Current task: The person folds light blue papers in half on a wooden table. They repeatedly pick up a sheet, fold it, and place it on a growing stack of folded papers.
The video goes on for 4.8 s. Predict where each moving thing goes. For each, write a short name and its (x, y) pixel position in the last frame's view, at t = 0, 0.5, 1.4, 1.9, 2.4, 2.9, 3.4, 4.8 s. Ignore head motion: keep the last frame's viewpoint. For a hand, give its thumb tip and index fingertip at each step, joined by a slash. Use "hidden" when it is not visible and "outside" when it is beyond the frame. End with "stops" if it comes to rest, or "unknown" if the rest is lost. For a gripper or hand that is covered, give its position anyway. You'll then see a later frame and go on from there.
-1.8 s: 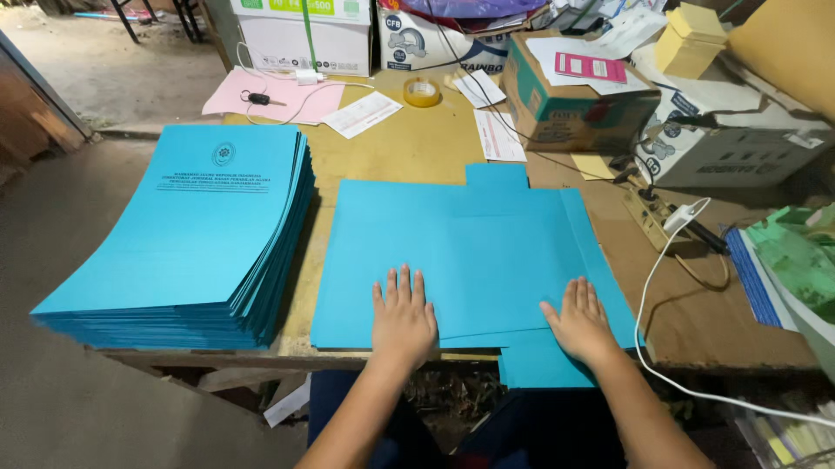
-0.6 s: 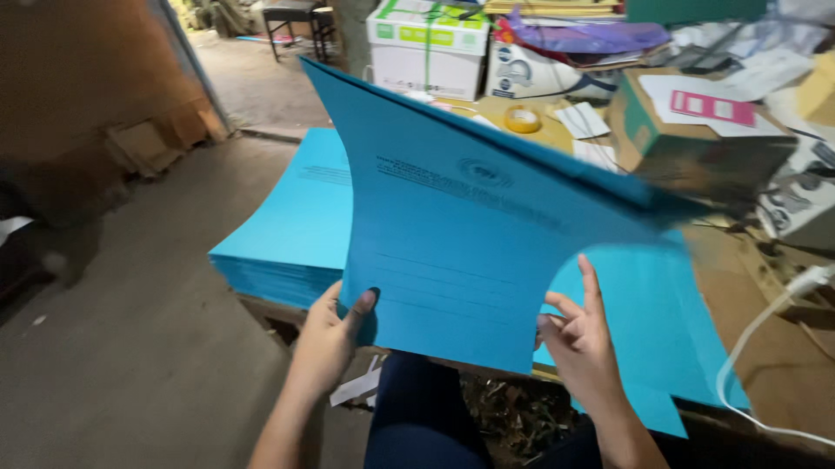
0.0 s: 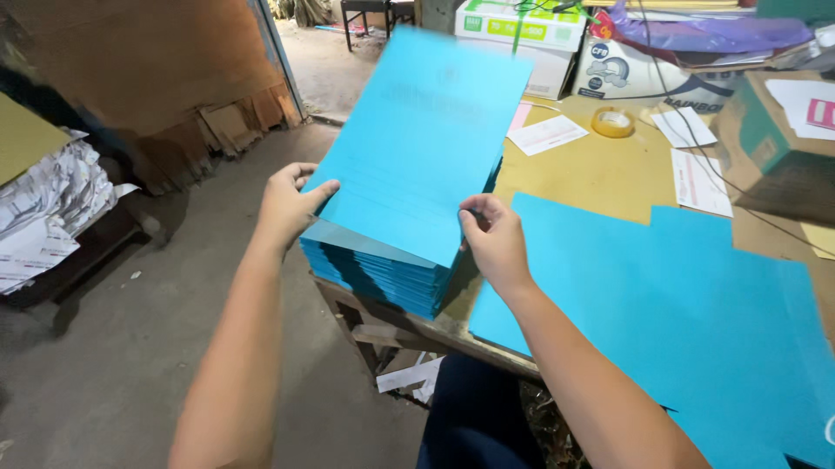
light blue paper folder: (420, 150) (409, 195) (393, 200) stops
light blue paper folder: (659, 313) (659, 313) (659, 313) (655, 318) (650, 319) (649, 310) (648, 296) (589, 299)
left hand: (339, 186)/(321, 171) (315, 223)/(321, 219) (531, 307)/(549, 300) (599, 343)/(596, 331) (594, 342)/(596, 329) (662, 360)/(660, 338) (684, 349)/(692, 329) (750, 410)/(731, 355)
right hand: (463, 215)/(462, 210) (436, 246)/(433, 240) (750, 388)/(741, 363) outside/(755, 460) outside/(760, 454) (774, 412)/(775, 390) outside/(808, 409) (733, 311)/(739, 288)

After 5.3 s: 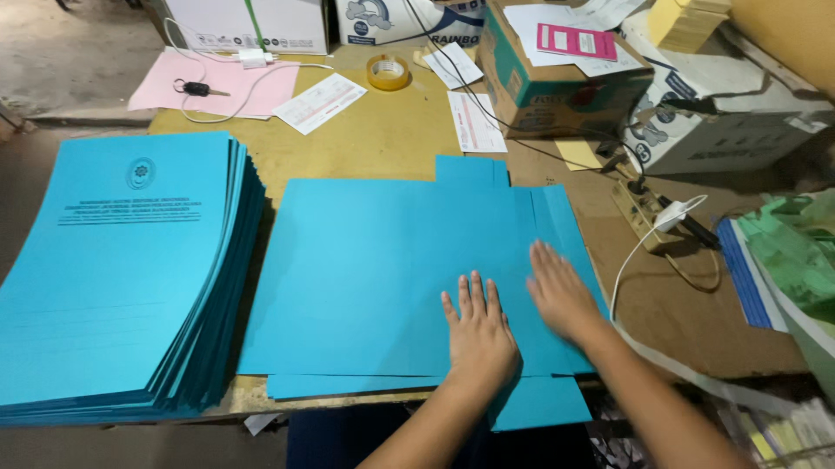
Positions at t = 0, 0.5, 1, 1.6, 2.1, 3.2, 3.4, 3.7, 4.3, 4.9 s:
light blue paper folder: (407, 276) (409, 282) (541, 201) (448, 274) (455, 283) (442, 293) (450, 288) (431, 286) (439, 296) (447, 294)
left hand: (504, 316)/(489, 279) (500, 322)/(488, 284) (585, 373)/(580, 278) (409, 397)/(442, 343) (369, 394)/(329, 315) (400, 273)/(386, 239) (430, 255)/(421, 228) (398, 243)/(390, 219) (398, 331)/(363, 292) (377, 313)/(365, 282)
right hand: (527, 282)/(533, 248) (547, 314)/(566, 290) (594, 385)/(562, 365) (593, 343)/(564, 319) (598, 321)/(568, 323) (511, 292)/(528, 250) (427, 279)/(427, 246) (462, 241)/(474, 214) (507, 302)/(525, 274) (514, 327)/(529, 291)

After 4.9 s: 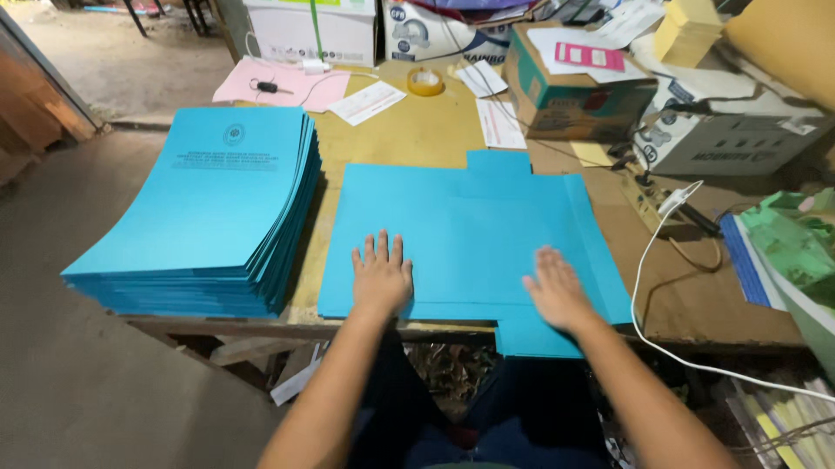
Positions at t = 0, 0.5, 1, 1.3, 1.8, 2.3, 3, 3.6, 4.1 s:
light blue paper folder: (467, 250) (469, 253) (474, 260) (499, 246) (355, 149) (215, 172) (209, 188) (217, 188) (217, 188)
light blue paper folder: (444, 185) (444, 185) (444, 185) (444, 185) (444, 185) (444, 185) (444, 185) (444, 185) (472, 256)
left hand: (407, 261)/(398, 240) (410, 271)/(394, 245) (421, 279)/(405, 256) (408, 292)/(419, 272) (229, 254)/(249, 229) (116, 210)/(100, 207) (83, 225)/(117, 238) (175, 243)/(189, 224) (533, 312)/(530, 293)
right hand: (523, 283)/(538, 256) (552, 267)/(572, 266) (564, 273)/(569, 271) (602, 254)/(596, 251) (393, 342)/(389, 267) (282, 242)/(238, 218) (252, 260)/(212, 238) (404, 274)/(401, 232) (569, 365)/(566, 332)

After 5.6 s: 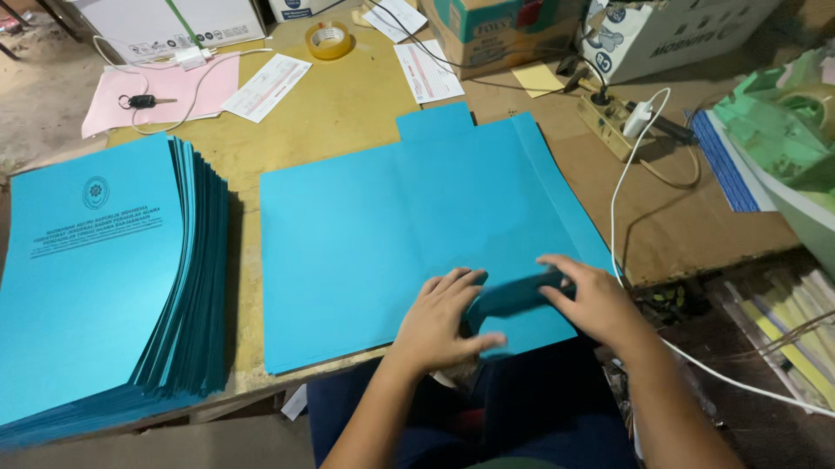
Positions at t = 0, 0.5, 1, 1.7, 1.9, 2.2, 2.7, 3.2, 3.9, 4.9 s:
light blue paper folder: (424, 241) (419, 239) (394, 227) (384, 234) (387, 232) (395, 232) (391, 230) (390, 232) (521, 100) (444, 224)
left hand: (506, 347)/(484, 292) (484, 278)/(480, 296) (433, 303)/(474, 252) (532, 301)/(523, 251) (528, 304)/(516, 255) (529, 297)/(516, 250) (489, 256)/(479, 226) (482, 271)/(477, 235) (504, 275)/(538, 195) (389, 350)/(388, 292)
right hand: (547, 295)/(542, 264) (547, 286)/(525, 270) (603, 249)/(647, 211) (542, 245)/(532, 237) (530, 245)/(527, 217) (505, 173)/(506, 146) (514, 236)/(518, 198) (520, 250)/(539, 219) (577, 280)/(541, 294) (563, 249)/(523, 231)

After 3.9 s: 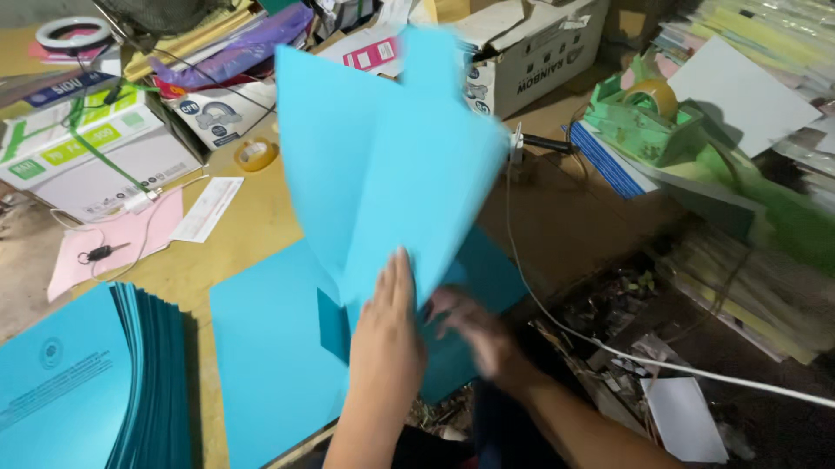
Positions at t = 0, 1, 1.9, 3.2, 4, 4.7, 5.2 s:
light blue paper folder: (385, 176) (371, 289) (374, 308) (376, 305) (370, 317) (369, 311) (376, 308)
left hand: (399, 329)/(400, 255) (340, 427)/(318, 371) (290, 367)/(255, 349) (299, 299)/(276, 288) (349, 342)/(337, 315) (331, 352)/(314, 331) (341, 387)/(348, 352)
right hand: (457, 316)/(436, 336) (483, 282)/(441, 276) (453, 264)/(467, 248) (386, 256)/(397, 225) (354, 364)/(350, 319) (444, 280)/(455, 261) (470, 265)/(477, 238)

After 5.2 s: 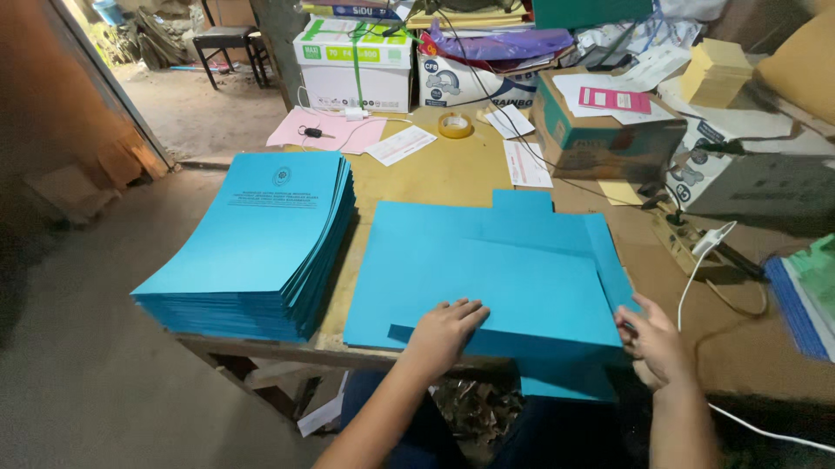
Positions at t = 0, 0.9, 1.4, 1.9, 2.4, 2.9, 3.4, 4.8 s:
light blue paper folder: (515, 293) (270, 184) (259, 222) (270, 221) stops
light blue paper folder: (417, 241) (417, 241) (417, 241) (417, 241) (505, 279) (515, 281) (503, 284) (467, 267)
left hand: (460, 332)/(487, 309) (180, 225)/(172, 208) (180, 261)/(173, 252) (196, 242)/(202, 227) (549, 373)/(545, 346) (537, 389)/(544, 340) (549, 335)/(545, 316) (589, 350)/(580, 312)
right hand: (622, 308)/(635, 292) (326, 218)/(356, 163) (287, 260)/(317, 217) (431, 283)/(432, 260) (594, 404)/(592, 374) (603, 398)/(596, 370) (589, 349)/(593, 316) (591, 348)/(579, 324)

